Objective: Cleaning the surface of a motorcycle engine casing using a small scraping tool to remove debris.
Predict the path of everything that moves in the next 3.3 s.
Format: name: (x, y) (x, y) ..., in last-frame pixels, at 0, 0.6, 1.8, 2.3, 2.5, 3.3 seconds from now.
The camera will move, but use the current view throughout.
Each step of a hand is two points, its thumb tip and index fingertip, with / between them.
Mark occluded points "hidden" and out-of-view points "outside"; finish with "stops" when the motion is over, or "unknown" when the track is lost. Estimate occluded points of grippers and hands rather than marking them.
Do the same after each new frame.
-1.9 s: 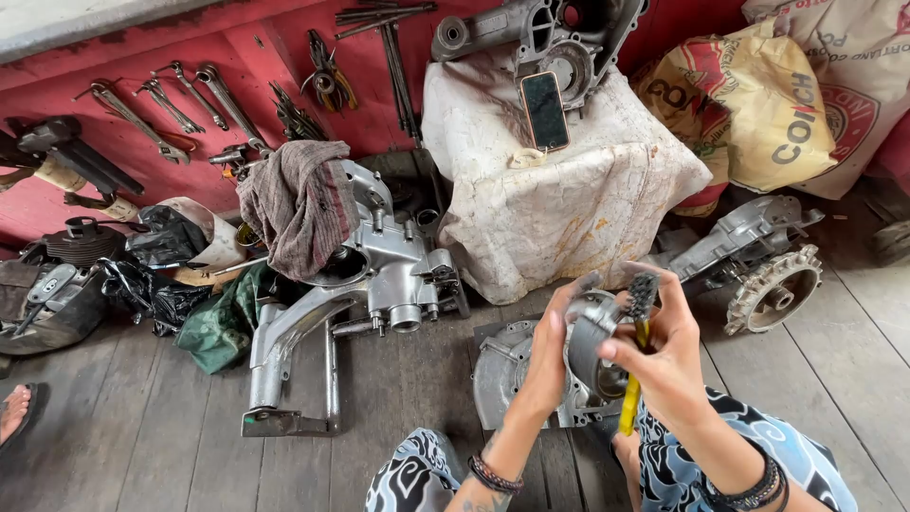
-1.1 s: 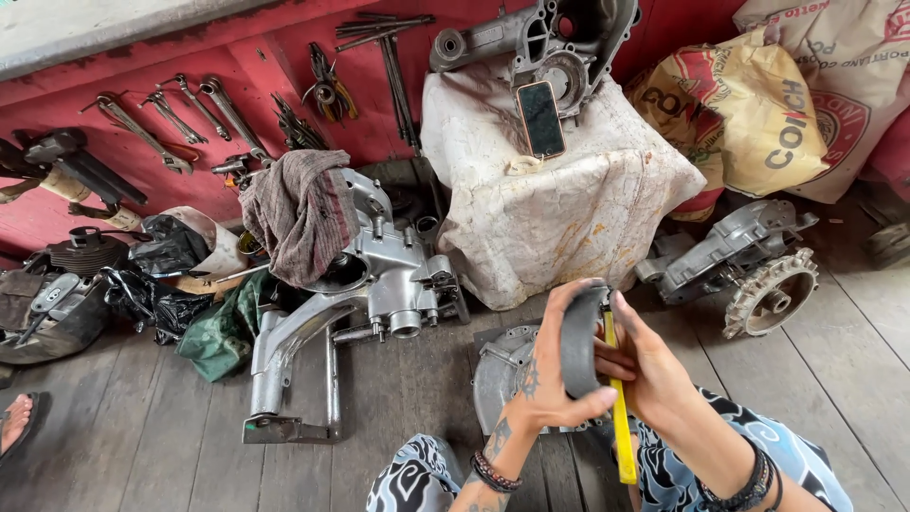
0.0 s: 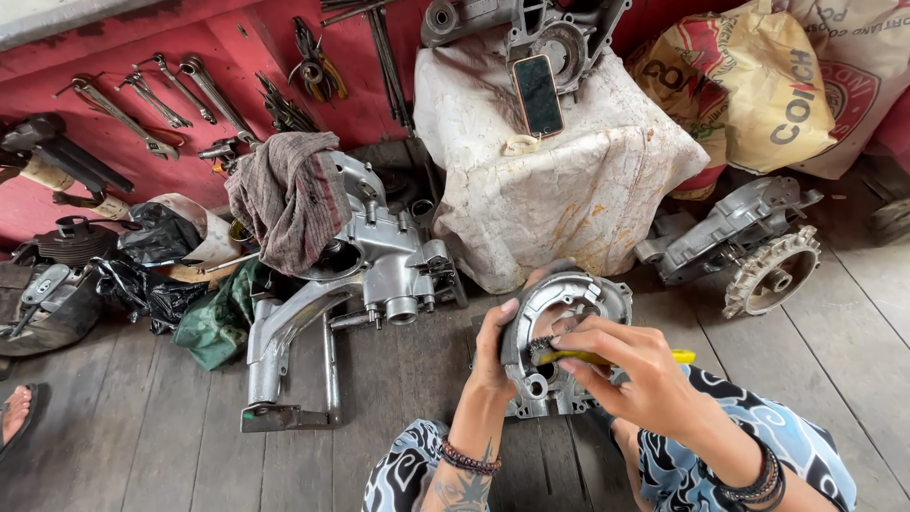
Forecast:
curved metal brake shoe: (529, 316) (545, 327) (523, 323) (533, 325) (528, 323) (528, 336)
yellow-handled wire brush: (611, 354) (650, 295) (652, 302) (653, 308) (661, 313) (646, 327)
left hand: (512, 306)/(556, 272) (547, 302)/(568, 293) (516, 302)/(567, 276) (522, 304)/(570, 286) (520, 302)/(566, 280) (522, 310)/(569, 274)
right hand: (567, 364)/(562, 345) (590, 325)/(597, 311) (589, 311)/(614, 304) (589, 311)/(617, 303) (598, 305)/(623, 298) (589, 319)/(612, 320)

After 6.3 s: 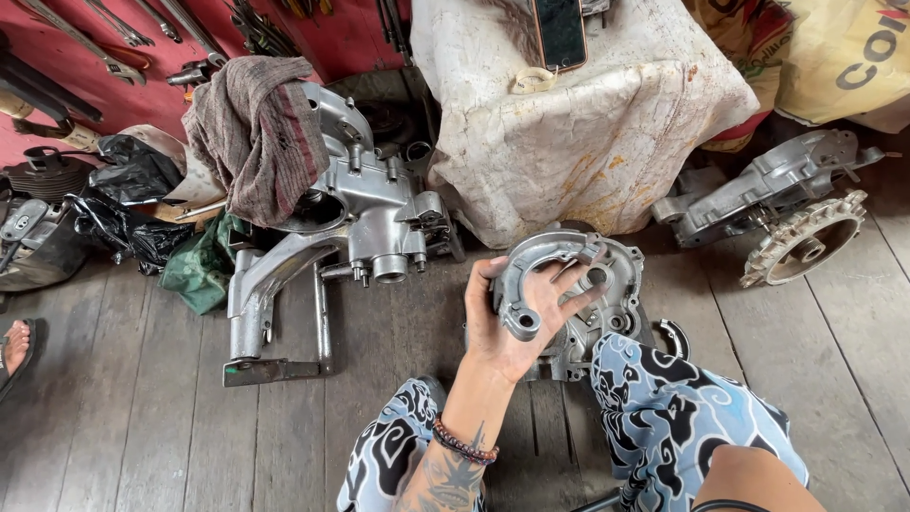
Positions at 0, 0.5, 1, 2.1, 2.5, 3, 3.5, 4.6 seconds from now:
curved metal brake shoe: (518, 267) (523, 265) (516, 267) (521, 247) (508, 261) (520, 245) (528, 257) (525, 264)
yellow-handled wire brush: hidden hidden hidden (669, 190) (635, 189) (639, 206) (660, 200) (661, 214)
left hand: (499, 261)/(569, 228) (502, 258)/(566, 226) (497, 258)/(565, 231) (505, 227)/(567, 217) (485, 243)/(542, 230) (509, 231)/(557, 219) (521, 237)/(569, 223) (516, 248)/(562, 236)

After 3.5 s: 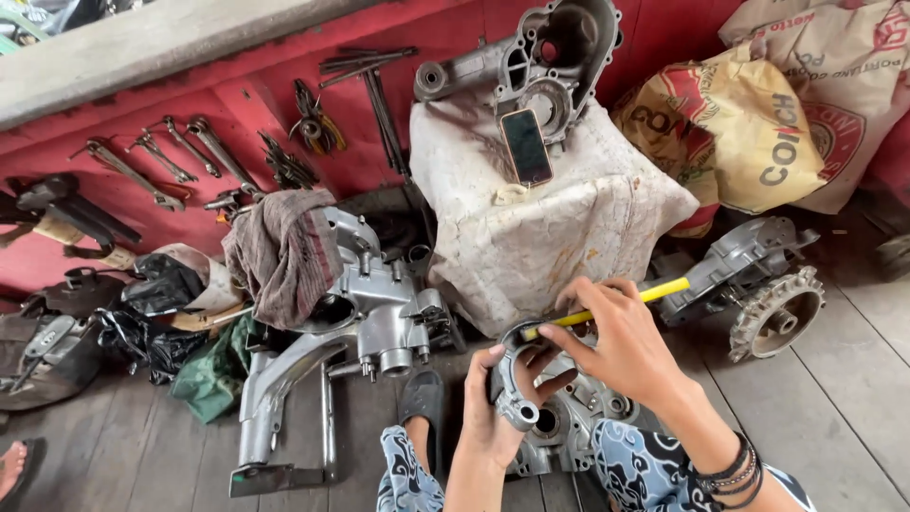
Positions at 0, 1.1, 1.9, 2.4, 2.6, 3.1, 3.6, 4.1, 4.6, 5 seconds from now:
curved metal brake shoe: (506, 364) (505, 371) (499, 375) (496, 378) (496, 370) (492, 347) (510, 351) (539, 373) (514, 363) (521, 369)
yellow-handled wire brush: (604, 310) (609, 321) (576, 351) (582, 341) (573, 354) (567, 354) (580, 354) (594, 341) (606, 337) (614, 338)
left hand: (498, 347)/(538, 332) (496, 357)/(535, 343) (488, 351)/(522, 345) (488, 350)/(529, 340) (486, 349)/(528, 342) (462, 355)/(509, 336) (505, 345)/(502, 315) (560, 379)/(540, 353) (513, 352)/(524, 342) (514, 360)/(531, 348)
right hand: (545, 331)/(563, 311) (548, 346)/(565, 334) (538, 388)/(546, 374) (538, 376)/(547, 362) (533, 386)/(539, 369) (523, 393)/(541, 345) (542, 357)/(545, 354) (555, 350)/(562, 299) (563, 360)/(567, 314) (555, 362)/(580, 360)

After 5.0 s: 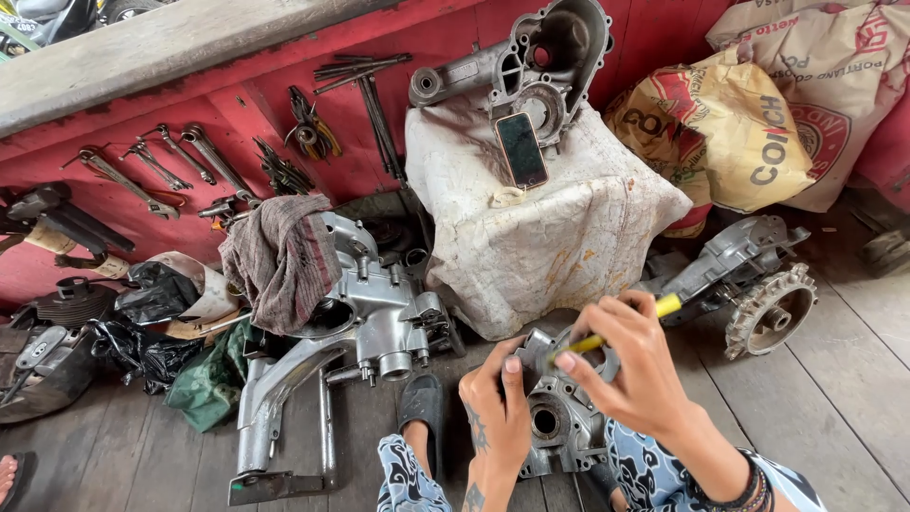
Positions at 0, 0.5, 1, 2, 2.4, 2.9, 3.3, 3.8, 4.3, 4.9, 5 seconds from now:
curved metal brake shoe: (522, 364) (545, 370) (549, 369) (557, 367) (557, 371) (552, 366) (556, 363) (547, 371) (526, 367) stops
yellow-handled wire brush: (614, 330) (635, 322) (641, 330) (650, 324) (637, 334) (639, 339) (646, 330) (633, 340) (619, 372) stops
left hand: (515, 355)/(531, 343) (521, 361)/(543, 363) (523, 359)/(536, 384) (537, 360)/(541, 382) (534, 360)/(535, 392) (531, 361)/(537, 386) (536, 362)/(544, 373) (579, 380)/(550, 364) (514, 362)/(524, 355) (505, 362)/(524, 363) (504, 362)/(521, 358)
right hand: (556, 356)/(581, 353) (561, 344)/(597, 346) (551, 371)/(594, 359) (578, 331)/(601, 347) (570, 336)/(592, 354) (576, 327)/(596, 350) (580, 319)/(602, 341) (570, 335)/(584, 339) (566, 378)/(579, 369) (569, 374)/(581, 371) (566, 374)/(573, 368)

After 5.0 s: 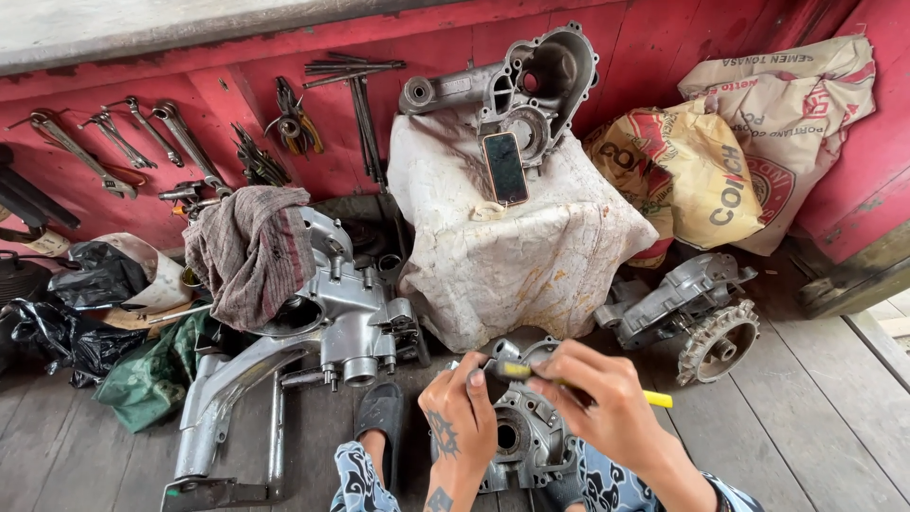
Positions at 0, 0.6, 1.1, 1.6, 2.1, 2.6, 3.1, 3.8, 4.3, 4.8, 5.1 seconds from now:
yellow-handled wire brush: (584, 384) (585, 390) (580, 393) (591, 375) (582, 393) (598, 370) (582, 389) (585, 398) (597, 377) (583, 393) (591, 383)
right hand: (535, 383)/(543, 378) (535, 390)/(548, 386) (532, 388)/(530, 373) (540, 374)/(537, 362) (532, 387)/(528, 375) (544, 368)/(540, 356) (535, 385)/(533, 374) (534, 387)/(533, 374) (544, 372)/(540, 357) (533, 386)/(530, 372) (535, 378)/(532, 364)

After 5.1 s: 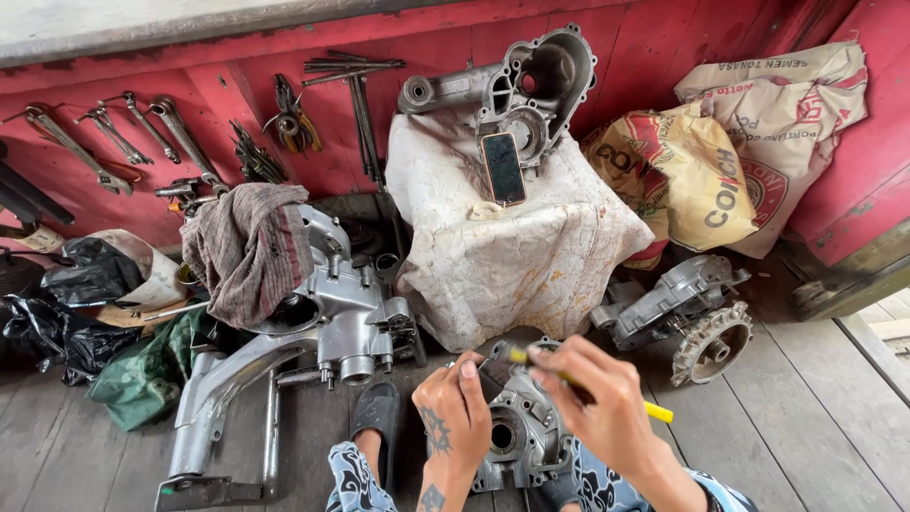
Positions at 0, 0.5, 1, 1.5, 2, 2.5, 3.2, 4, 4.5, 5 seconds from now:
curved metal brake shoe: (493, 371) (492, 376) (498, 370) (491, 376) (496, 373) (497, 373) (507, 356) (501, 349) (509, 357) (513, 361)
yellow-handled wire brush: (589, 384) (582, 394) (593, 378) (585, 396) (593, 386) (589, 391) (593, 379) (596, 380) (606, 377) (612, 374)
left hand: (467, 364)/(485, 365) (467, 362)/(485, 365) (468, 363)/(486, 367) (467, 363)/(484, 365) (471, 363)/(487, 366) (477, 362)/(492, 364) (502, 365)/(499, 346) (500, 358)/(495, 335) (514, 368)/(503, 336) (527, 380)/(505, 343)
right hand: (534, 379)/(530, 365) (531, 383)/(530, 370) (542, 372)/(540, 359) (532, 386)/(528, 374) (539, 380)/(536, 368) (537, 379)/(535, 364) (543, 368)/(539, 354) (545, 368)/(542, 351) (553, 372)/(552, 362) (556, 367)/(555, 353)

